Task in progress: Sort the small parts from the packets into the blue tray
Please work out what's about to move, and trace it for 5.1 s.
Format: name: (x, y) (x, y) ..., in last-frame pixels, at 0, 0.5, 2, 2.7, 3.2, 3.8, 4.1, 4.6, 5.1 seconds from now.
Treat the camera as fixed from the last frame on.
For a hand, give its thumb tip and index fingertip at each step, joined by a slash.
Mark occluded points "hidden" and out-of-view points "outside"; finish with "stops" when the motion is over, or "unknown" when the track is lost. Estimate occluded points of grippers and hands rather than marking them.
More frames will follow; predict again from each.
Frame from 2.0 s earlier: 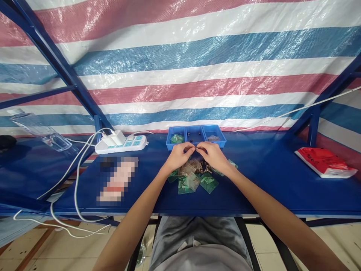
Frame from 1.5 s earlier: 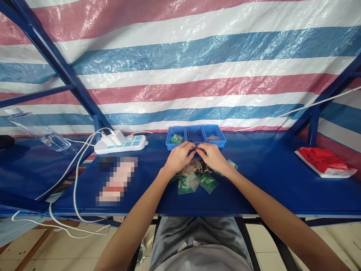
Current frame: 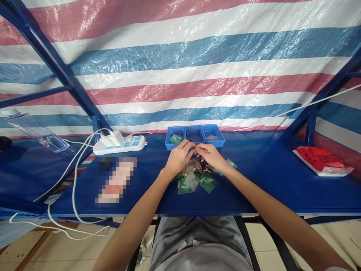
small black part: (195, 148) (196, 149) (195, 147) (195, 147) (196, 136) hidden hidden hidden hidden
green plastic packet: hidden hidden hidden hidden (182, 158) (187, 158) (186, 155) (193, 148) (194, 150)
left hand: (194, 149)/(195, 148) (195, 149)/(195, 148) (193, 146)/(197, 145) (194, 147)/(196, 146) (177, 137)/(182, 145) (184, 156)/(183, 153) (183, 150)/(187, 148) (190, 145)/(193, 142) (186, 143)/(190, 145)
right hand: (196, 148)/(193, 152) (197, 146)/(194, 153) (195, 151)/(193, 154) (195, 149)/(196, 155) (198, 135)/(198, 142) (194, 156)/(194, 160) (193, 157)/(193, 160) (198, 145)/(201, 147) (199, 143)/(199, 146)

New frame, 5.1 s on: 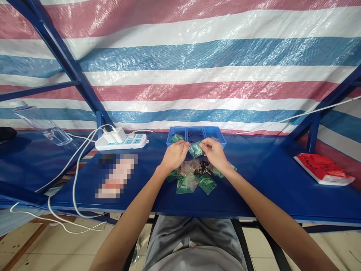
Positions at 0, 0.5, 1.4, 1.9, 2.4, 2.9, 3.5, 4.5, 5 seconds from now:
green plastic packet: (195, 150) (196, 150) (195, 146) (194, 146) (197, 145) (197, 145) (194, 144) (196, 150) (195, 141)
left hand: (188, 143)/(191, 145) (188, 151)/(194, 145) (190, 146)/(191, 146) (191, 147)/(192, 143) (193, 147)/(198, 141) (197, 155)/(198, 143) (191, 145)/(192, 145) (192, 151)/(196, 143) (195, 148)/(190, 151)
right hand: (200, 144)/(200, 146) (200, 143)/(200, 145) (201, 141)/(196, 148) (196, 146)/(199, 151) (199, 144)/(201, 147) (198, 144)/(200, 139) (193, 148)/(195, 149) (199, 143)/(202, 152) (205, 138)/(199, 146)

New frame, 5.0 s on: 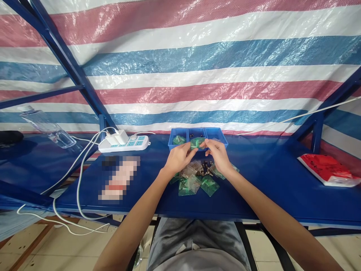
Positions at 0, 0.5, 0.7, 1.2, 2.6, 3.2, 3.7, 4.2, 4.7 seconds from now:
green plastic packet: (197, 143) (197, 146) (195, 145) (200, 149) (184, 137) (180, 139) stops
left hand: (197, 150)/(192, 153) (194, 152)/(196, 142) (192, 153)/(192, 149) (198, 157)/(196, 153) (181, 141)/(181, 135) (187, 146)/(189, 144) (191, 150)/(194, 149) (192, 151)/(195, 151) (192, 152)/(195, 152)
right hand: (206, 140)/(201, 148) (205, 145)/(200, 142) (202, 147)/(199, 144) (202, 144)/(202, 140) (202, 146)/(200, 145) (201, 155)/(200, 156) (204, 165)/(202, 164) (204, 161)/(204, 166) (203, 158)/(201, 161)

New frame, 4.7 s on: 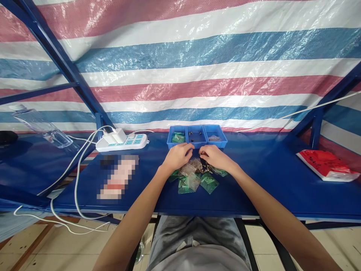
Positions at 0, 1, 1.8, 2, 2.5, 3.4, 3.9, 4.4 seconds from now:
small black part: (200, 155) (196, 150) stops
right hand: (202, 156)/(201, 159) (197, 151)/(195, 151) stops

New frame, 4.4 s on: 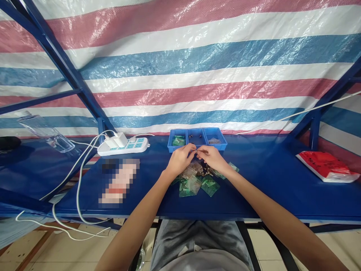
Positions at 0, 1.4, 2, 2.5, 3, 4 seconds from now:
clear plastic packet: hidden hidden (196, 166) (196, 166) (194, 159) (195, 152)
left hand: (195, 152)/(197, 150) (194, 152)/(197, 149) (194, 153)/(196, 153) (201, 166)/(196, 164) (195, 153)/(197, 152) (192, 153)/(197, 148)
right hand: (197, 152)/(195, 155) (197, 149)/(197, 154) (205, 140)/(203, 139) (202, 150)/(201, 154) (198, 153)/(199, 158) (197, 153)/(196, 154)

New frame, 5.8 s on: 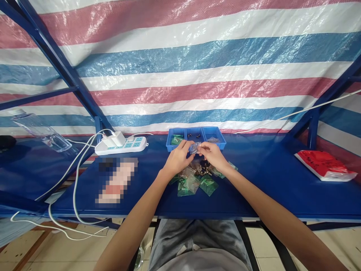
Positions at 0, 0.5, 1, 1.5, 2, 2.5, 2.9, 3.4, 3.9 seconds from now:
left hand: (193, 154)/(195, 145) (192, 155)/(195, 146) (192, 151)/(194, 148) (190, 149)/(192, 151) (193, 151)/(197, 144) (191, 148)/(197, 147) (195, 155)/(198, 146) (194, 149)/(196, 150) (196, 155)/(192, 152)
right hand: (197, 148)/(198, 152) (197, 149)/(197, 149) (199, 149)/(195, 150) (197, 150)/(195, 150) (199, 148)/(199, 144) (197, 155)/(193, 149) (196, 149)/(193, 152) (199, 143)/(196, 152) (201, 144)/(198, 146)

